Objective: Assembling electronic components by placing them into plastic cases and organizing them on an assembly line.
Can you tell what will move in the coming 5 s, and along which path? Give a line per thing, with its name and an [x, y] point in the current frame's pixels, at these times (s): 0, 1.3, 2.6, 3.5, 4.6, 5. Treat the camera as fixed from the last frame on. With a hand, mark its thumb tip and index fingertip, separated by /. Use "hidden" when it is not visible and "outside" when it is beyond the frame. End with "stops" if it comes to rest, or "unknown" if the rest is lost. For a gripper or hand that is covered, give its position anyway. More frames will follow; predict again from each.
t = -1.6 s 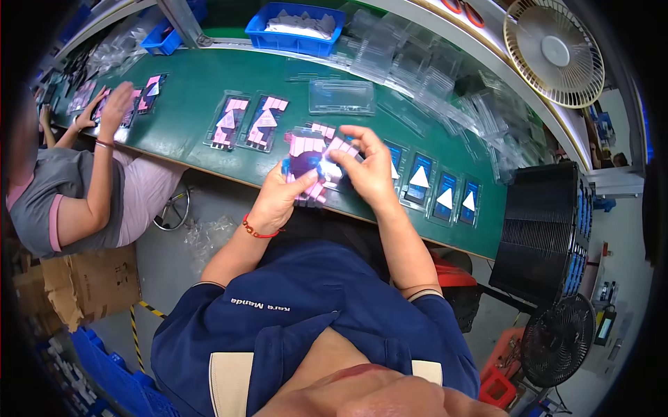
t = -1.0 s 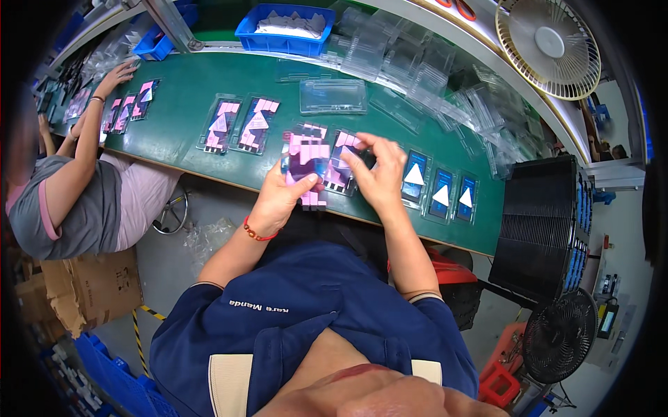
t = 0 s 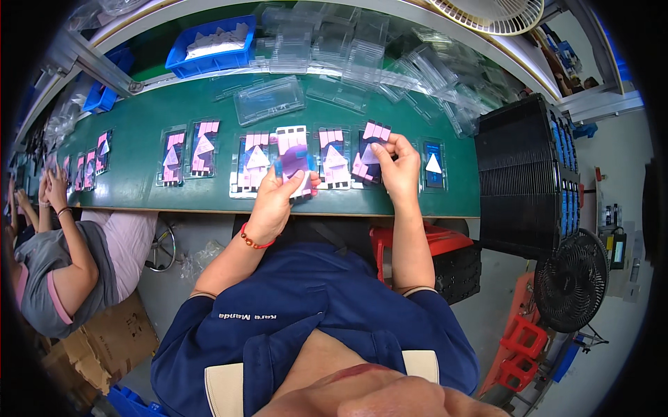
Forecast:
stack of pink and purple films: [294, 161] [314, 166] [208, 47] stops
pink and purple film: [308, 156] [308, 156] [308, 156] [308, 156] [306, 143] [306, 138]
pink and purple film: [333, 156] [333, 156] [333, 156] [333, 156] [342, 132] [346, 134]
pink and purple film: [369, 152] [397, 159] [397, 159] [397, 159] [383, 137] [386, 142]
pink and purple film: hidden [415, 146] [431, 165] [423, 157] [413, 141] [417, 144]
clear case with battery and pink film: [253, 165] [253, 165] [253, 165] [243, 151] [227, 140] [250, 140]
clear case with battery and pink film: [271, 160] [271, 160] [271, 160] [271, 160] [266, 144] [264, 137]
clear case with battery and pick: [297, 164] [297, 164] [297, 164] [297, 164] [305, 146] [308, 139]
clear case with battery and pick: [333, 158] [333, 158] [333, 158] [333, 158] [339, 135] [345, 136]
clear case with battery and pick: [367, 160] [367, 160] [367, 160] [367, 160] [382, 141] [386, 147]
clear case with battery and pick: [433, 166] hidden [431, 169] [421, 159] [410, 143] [415, 144]
left hand: [300, 171]/[304, 161] [324, 179]/[331, 166] [156, 135]/[138, 124] [247, 154]/[217, 144] unknown
right hand: [371, 146]/[377, 138] [412, 156]/[411, 153] [426, 179]/[439, 159] [407, 168]/[423, 149] [401, 179]/[400, 131] [398, 184]/[387, 147]

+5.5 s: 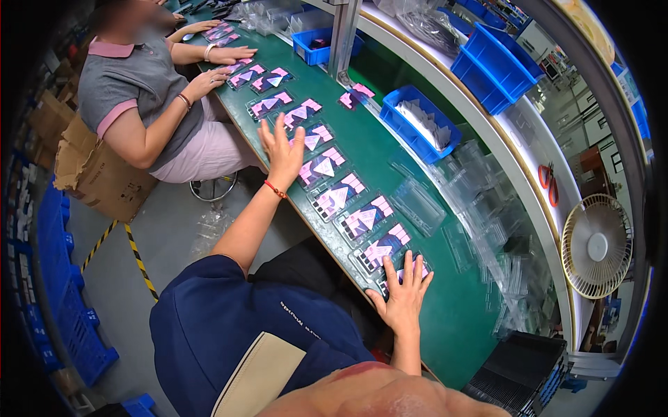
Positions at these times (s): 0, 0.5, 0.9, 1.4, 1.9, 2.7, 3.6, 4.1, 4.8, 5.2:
pink and purple film: [339, 195] [339, 195] [324, 181] [305, 161] [310, 148] [314, 161] stops
pink and purple film: [366, 218] [366, 218] [353, 202] [335, 180] [341, 165] [343, 175] stops
pink and purple film: [384, 247] [384, 245] [371, 231] [350, 206] [355, 187] [349, 191] stops
pink and purple film: [405, 275] [408, 274] [392, 262] [371, 237] [380, 220] [395, 238] [375, 216] [383, 221] [386, 220] [394, 224]
clear case with battery and pink film: [269, 105] [283, 99] [271, 90] [271, 90] [278, 87] [273, 96] stops
clear case with battery and pink film: [300, 115] [300, 114] [289, 107] [277, 95] [282, 90] [290, 110] stops
clear case with battery and pink film: [311, 140] [311, 140] [311, 140] [287, 120] [297, 121] [294, 128] stops
clear case with battery and pink film: [319, 169] [319, 169] [307, 156] [290, 138] [296, 127] [302, 144] stops
clear case with battery and pick: [339, 196] [339, 196] [324, 182] [305, 162] [310, 150] [315, 163] stops
clear case with battery and pick: [365, 219] [365, 219] [352, 203] [334, 181] [340, 167] [342, 177] stops
clear case with battery and pick: [382, 249] [382, 247] [369, 233] [347, 209] [356, 192] [358, 205] stops
clear case with battery and pick: [405, 276] [407, 275] [391, 263] [370, 238] [379, 221] [393, 239] [377, 221] [382, 225] stops
clear plastic case: [420, 206] [420, 206] [420, 206] [420, 206] [420, 206] [409, 240] [441, 280] [443, 283] [445, 284] hidden
left hand: [302, 131]/[281, 113] [279, 100]/[259, 96] [257, 114]/[249, 107] [277, 152]/[253, 140] [318, 185]/[291, 165] [401, 252]/[405, 241] [395, 242]/[389, 208] [388, 226]/[382, 197] [367, 232]/[379, 214] [375, 224]/[382, 217]
right hand: [368, 292]/[387, 259] [367, 290]/[385, 258] [354, 275]/[372, 244] [336, 248]/[352, 219] [338, 225]/[353, 197] [420, 291]/[431, 277] [438, 301]/[468, 293] stops

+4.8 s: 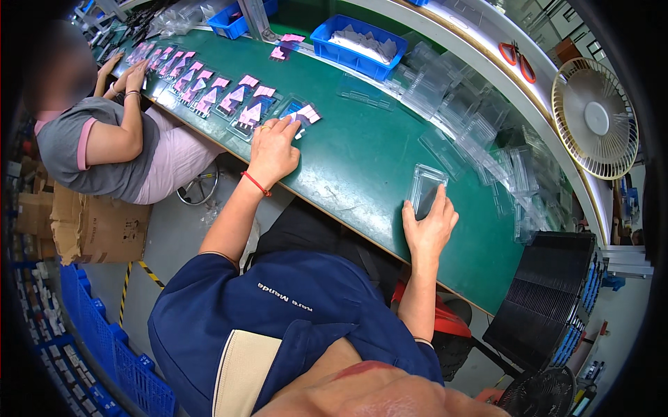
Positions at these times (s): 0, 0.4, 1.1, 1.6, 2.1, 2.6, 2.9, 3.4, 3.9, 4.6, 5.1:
clear plastic case: [427, 192] hidden hidden [430, 191] [427, 189] [424, 187] [429, 200] [470, 223] [487, 254] stops
clear plastic case: hidden hidden hidden hidden hidden hidden [432, 203] [454, 227] stops
clear plastic case: hidden hidden hidden hidden hidden hidden [422, 192] [388, 181] [389, 177] [393, 188] [416, 202]
left hand: [289, 145]/[296, 122] [289, 130]/[291, 120] [304, 129]/[288, 118] [283, 118]/[263, 109] [264, 107]/[256, 99] [389, 194]/[393, 181] [419, 200]/[416, 200] [381, 175]/[382, 161] [375, 175]/[380, 160] [359, 168]/[386, 155] [334, 105]/[334, 104]

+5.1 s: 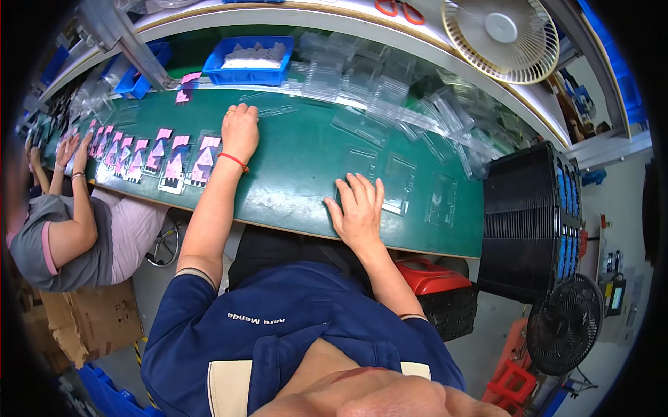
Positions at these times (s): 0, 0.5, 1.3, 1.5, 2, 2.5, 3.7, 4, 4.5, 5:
clear plastic case: [441, 200] [441, 200] [441, 200] [441, 200] [441, 200] [441, 200] [441, 200] [451, 211] [453, 220] [453, 220]
clear plastic case: [397, 185] [397, 185] [397, 185] [397, 185] [397, 185] [397, 185] [421, 199] [428, 212] stops
clear plastic case: [358, 177] [354, 182] [354, 182] [354, 182] [354, 182] [354, 182] [392, 194] [401, 210] stops
clear plastic case: hidden hidden hidden hidden [405, 100] [328, 149] [361, 189] [372, 210] stops
clear plastic case: hidden hidden hidden hidden [405, 99] [323, 150] [326, 197] stops
clear plastic case: [267, 105] [285, 159] [281, 169] [280, 169] [281, 172] [272, 174] [266, 172] [291, 177] [279, 184] [278, 186]
stack of clear plastic cases: [323, 79] [323, 79] [310, 116] [317, 130] stops
left hand: [252, 119]/[251, 117] [264, 153]/[265, 138] [285, 183]/[288, 167] [285, 183]/[285, 167] [286, 185]/[285, 170] [271, 186]/[274, 175] [281, 208]/[283, 198] [287, 214]/[290, 211] [270, 207]/[274, 192] [268, 206]/[269, 195]
right hand: [329, 201]/[341, 181] [298, 182]/[296, 161] [298, 147]/[315, 124] [333, 116]/[363, 97] [390, 117]/[428, 100] [346, 158]/[330, 124] [323, 226]/[327, 201] [435, 204]/[459, 200] [571, 241]/[573, 240] [573, 246]/[577, 252]

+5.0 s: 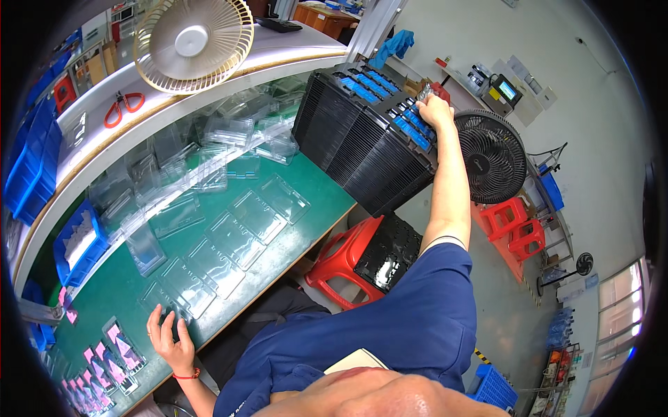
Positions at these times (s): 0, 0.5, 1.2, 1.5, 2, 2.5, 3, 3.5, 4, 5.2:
black and blue battery: [412, 132] [412, 132] [411, 122] [413, 93] [378, 78] [366, 80] [366, 82] [356, 83] [342, 89] [176, 351]
left hand: [178, 323]/[171, 315] [179, 325]/[173, 319] [177, 326]/[174, 321] [179, 333]/[177, 329] [174, 336]/[172, 334] [175, 338]/[174, 337] [174, 337]/[174, 336] [174, 338]/[173, 336] [200, 331]/[200, 331] [194, 354]/[182, 343]
right hand: [416, 104]/[424, 103] [412, 107]/[419, 107] [395, 126]/[409, 114] [394, 94]/[418, 94] [364, 77]/[385, 72] [350, 87]/[376, 74] [349, 84]/[373, 72] [337, 94]/[364, 82] [312, 89]/[321, 87] [166, 304]/[150, 279]

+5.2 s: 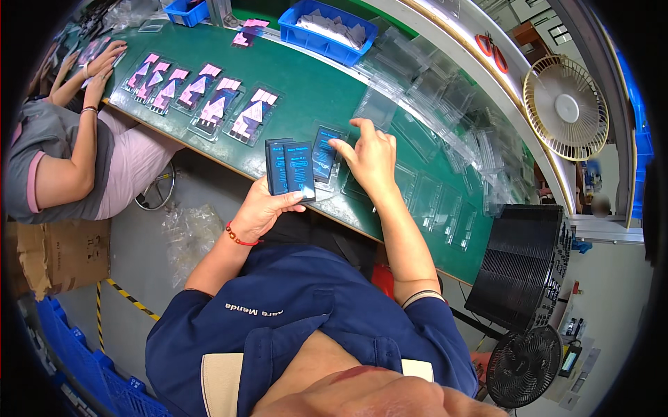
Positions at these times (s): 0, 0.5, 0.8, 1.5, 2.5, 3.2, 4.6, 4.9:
black and blue battery: [300, 171] [365, 169] [373, 166] stops
black and blue battery: hidden [319, 170] [361, 184] hidden [397, 191] stops
black and blue battery: hidden [309, 168] [337, 177] [393, 197] [426, 207] stops
black and blue battery: [282, 167] [300, 166] [327, 172] [366, 186] [438, 216] [409, 189] stops
black and blue battery: [278, 167] [297, 166] [326, 170] [366, 179] [382, 187] [462, 232] [431, 209] [432, 207]
left hand: [299, 194]/[300, 175] [312, 188]/[326, 173] [345, 200]/[347, 182] [379, 209]/[382, 193] [390, 208]/[392, 193] [373, 199]/[378, 165] [331, 47]/[323, 34] [327, 24]/[316, 16]
right hand: [334, 145]/[354, 122] [364, 164]/[377, 147] [355, 184]/[367, 154] [398, 199]/[413, 174] [443, 215]/[462, 208] [464, 229]/[474, 227] [433, 209]/[444, 203] [434, 208]/[445, 203]

